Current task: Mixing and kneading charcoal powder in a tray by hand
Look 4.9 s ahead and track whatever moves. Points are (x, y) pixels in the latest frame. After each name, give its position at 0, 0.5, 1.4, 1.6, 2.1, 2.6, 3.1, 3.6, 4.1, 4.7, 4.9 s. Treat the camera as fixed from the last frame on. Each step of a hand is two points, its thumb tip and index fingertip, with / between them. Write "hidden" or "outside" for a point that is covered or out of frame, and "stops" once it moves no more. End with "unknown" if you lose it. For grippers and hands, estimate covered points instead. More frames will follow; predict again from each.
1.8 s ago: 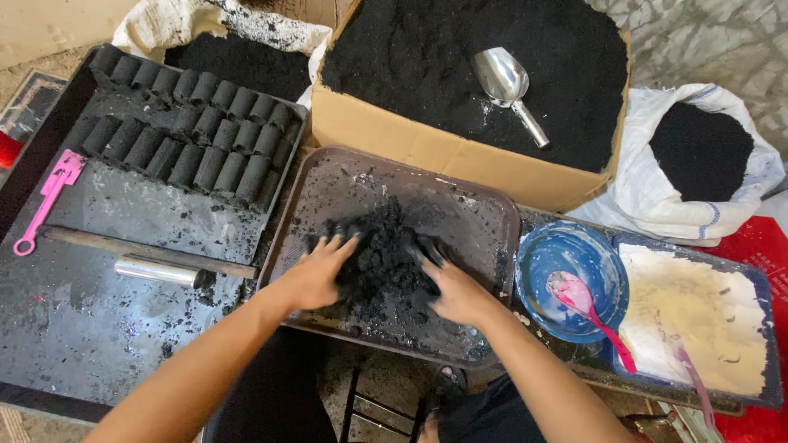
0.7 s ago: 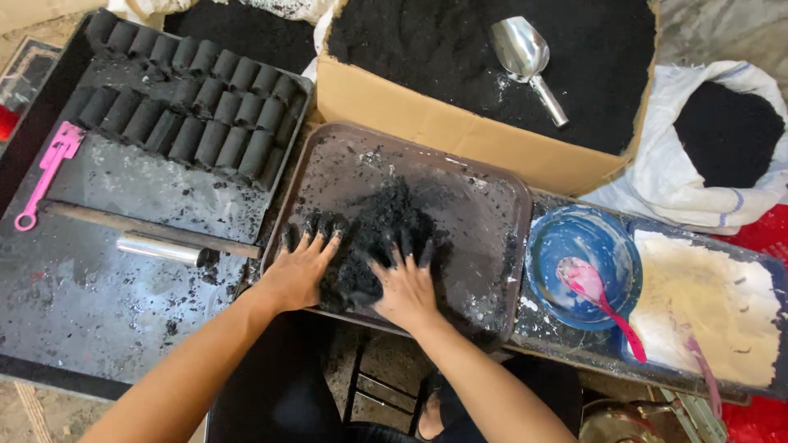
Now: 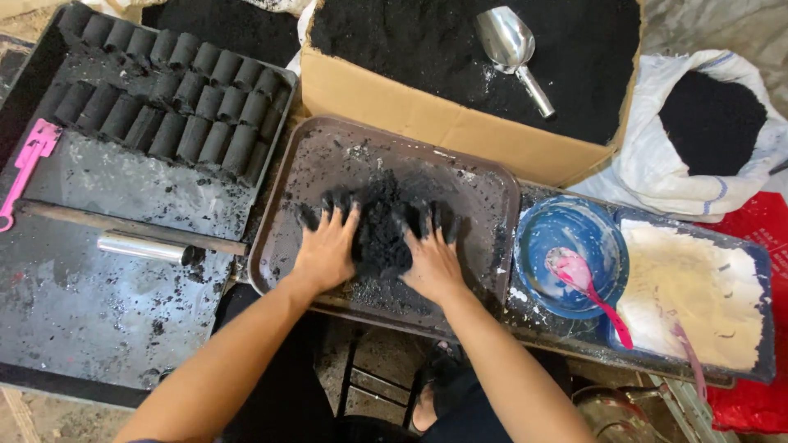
damp black charcoal mixture: (380, 226) (373, 233) (373, 227) (376, 217) (375, 225) (370, 227) (383, 211) (378, 219) (375, 218) stops
left hand: (343, 263)/(355, 206) (318, 277)/(336, 217) (358, 239)/(370, 208) (352, 214)/(375, 193) (347, 244)/(364, 204) (344, 245)/(361, 198) (352, 210)/(364, 187) (338, 232)/(359, 192) (339, 220)/(359, 194) (330, 225)/(350, 207) (332, 224)/(347, 201)
right hand: (401, 280)/(406, 234) (398, 284)/(401, 233) (390, 254)/(382, 221) (399, 226)/(388, 203) (403, 249)/(398, 217) (386, 246)/(376, 215) (404, 209)/(402, 190) (393, 236)/(404, 200) (393, 227)/(401, 198) (395, 238)/(383, 217) (390, 251)/(383, 230)

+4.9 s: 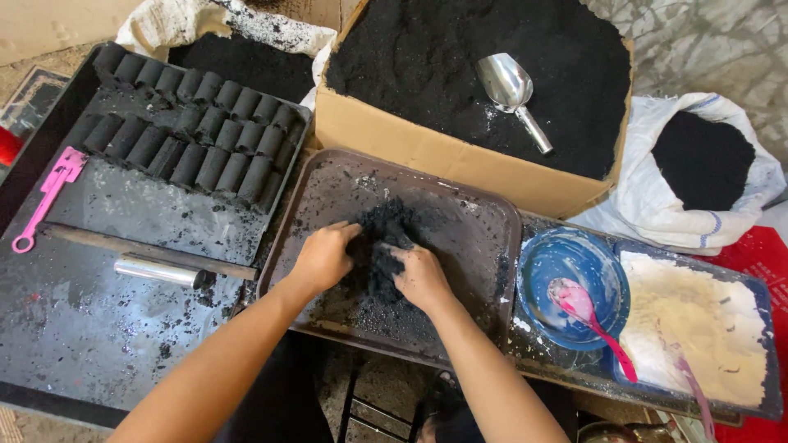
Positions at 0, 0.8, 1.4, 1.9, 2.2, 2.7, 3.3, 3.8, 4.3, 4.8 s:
left hand: (344, 250)/(358, 229) (354, 279)/(369, 223) (342, 294)/(348, 236) (355, 257)/(367, 224) (346, 232)/(362, 203) (331, 300)/(337, 240) (345, 261)/(365, 238) (349, 286)/(360, 253) (366, 282)/(360, 225) (357, 295)/(366, 252)
right hand: (398, 277)/(392, 257) (384, 272)/(391, 235) (386, 283)/(368, 231) (389, 269)/(373, 239) (397, 245)/(394, 212) (405, 307)/(409, 255) (394, 271)/(385, 242) (394, 288)/(392, 239) (374, 264)/(388, 239) (402, 303)/(387, 259)

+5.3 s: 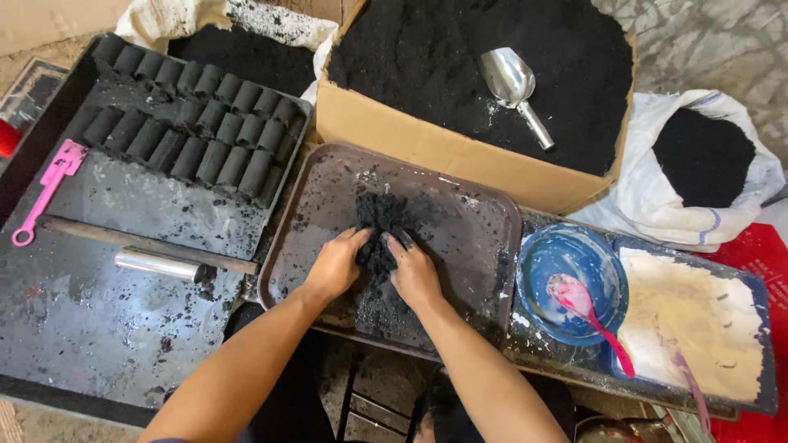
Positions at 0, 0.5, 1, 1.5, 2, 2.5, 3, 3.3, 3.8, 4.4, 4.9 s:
left hand: (351, 261)/(373, 234) (345, 234)/(371, 207) (340, 247)/(362, 217) (340, 244)/(361, 223) (359, 244)/(365, 222) (341, 242)/(360, 232) (335, 290)/(344, 236) (326, 285)/(337, 232) (359, 243)/(368, 213) (335, 291)/(363, 248) (380, 279)/(371, 222)
right hand: (397, 272)/(391, 243) (405, 253)/(399, 220) (400, 269)/(397, 239) (407, 248)/(402, 221) (397, 255)/(403, 217) (408, 248)/(401, 228) (372, 214)/(370, 190) (393, 263)/(371, 231) (401, 251)/(385, 224) (411, 289)/(400, 246) (382, 262)/(389, 233)

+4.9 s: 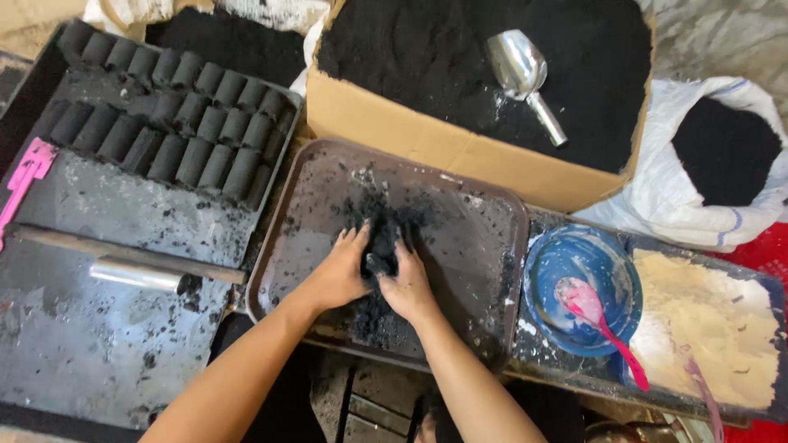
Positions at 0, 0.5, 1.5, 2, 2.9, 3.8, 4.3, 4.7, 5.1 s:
damp black charcoal mixture: (380, 252) (373, 255) (381, 257) (384, 260) (395, 262) (388, 274) (394, 273) (391, 272) (379, 274)
left hand: (378, 292)/(368, 229) (366, 244)/(373, 212) (385, 277)/(365, 233) (376, 293)/(385, 254) (414, 312)/(392, 264) (385, 334)/(348, 266) (371, 303)/(356, 246) (379, 314)/(365, 258) (344, 317)/(336, 278)
right hand: (380, 272)/(388, 240) (387, 235)/(377, 205) (397, 278)/(400, 276) (392, 276)/(391, 273) (400, 280)/(398, 273) (414, 276)/(415, 277) (391, 283)/(386, 275) (388, 265)/(391, 265) (416, 269)/(422, 263)

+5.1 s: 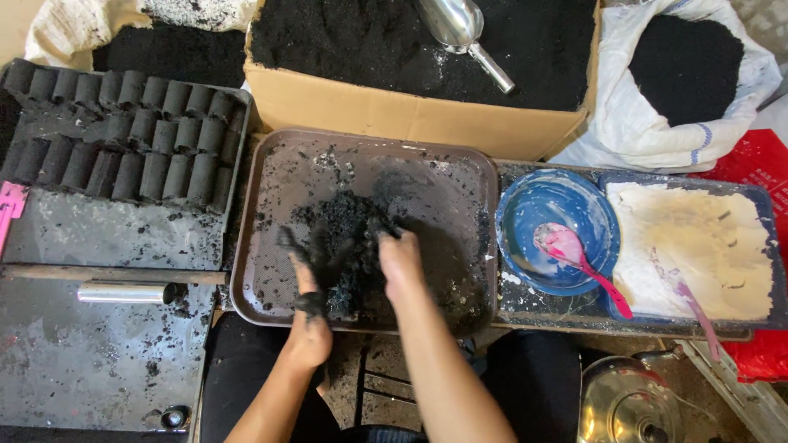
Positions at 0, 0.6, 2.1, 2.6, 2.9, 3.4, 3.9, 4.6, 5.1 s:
left hand: (313, 289)/(300, 254) (326, 267)/(314, 254) (311, 257)/(329, 245) (318, 254)/(336, 242) (307, 247)/(315, 225) (313, 261)/(338, 243) (282, 261)/(295, 237) (322, 245)/(330, 210) (308, 223)/(328, 191)
right hand: (381, 234)/(388, 228) (347, 249)/(362, 240) (367, 266)/(353, 252) (365, 289)/(339, 271) (372, 301)/(349, 282) (382, 306)/(359, 289) (384, 262)/(368, 238) (357, 246)/(340, 218) (370, 230)/(372, 198)

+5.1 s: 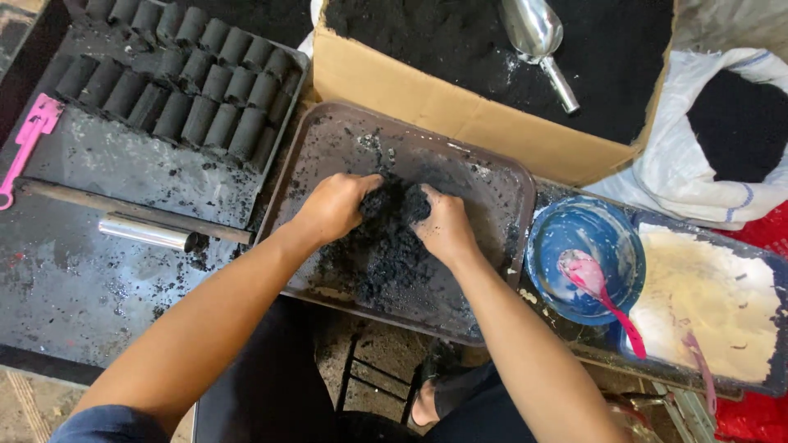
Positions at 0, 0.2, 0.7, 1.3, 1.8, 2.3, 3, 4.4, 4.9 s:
left hand: (354, 207)/(381, 179) (345, 207)/(374, 188) (350, 222)/(369, 211) (344, 290)/(356, 216) (347, 258)/(360, 196) (351, 276)/(364, 216) (364, 272)/(365, 205) (359, 244)/(362, 187) (358, 246)/(363, 191)
right hand: (410, 226)/(417, 195) (406, 230)/(413, 206) (412, 240)/(416, 210) (421, 278)/(411, 241) (405, 266)/(405, 220) (407, 273)/(410, 217) (429, 276)/(430, 243) (448, 342)/(448, 347) (452, 304)/(453, 281)

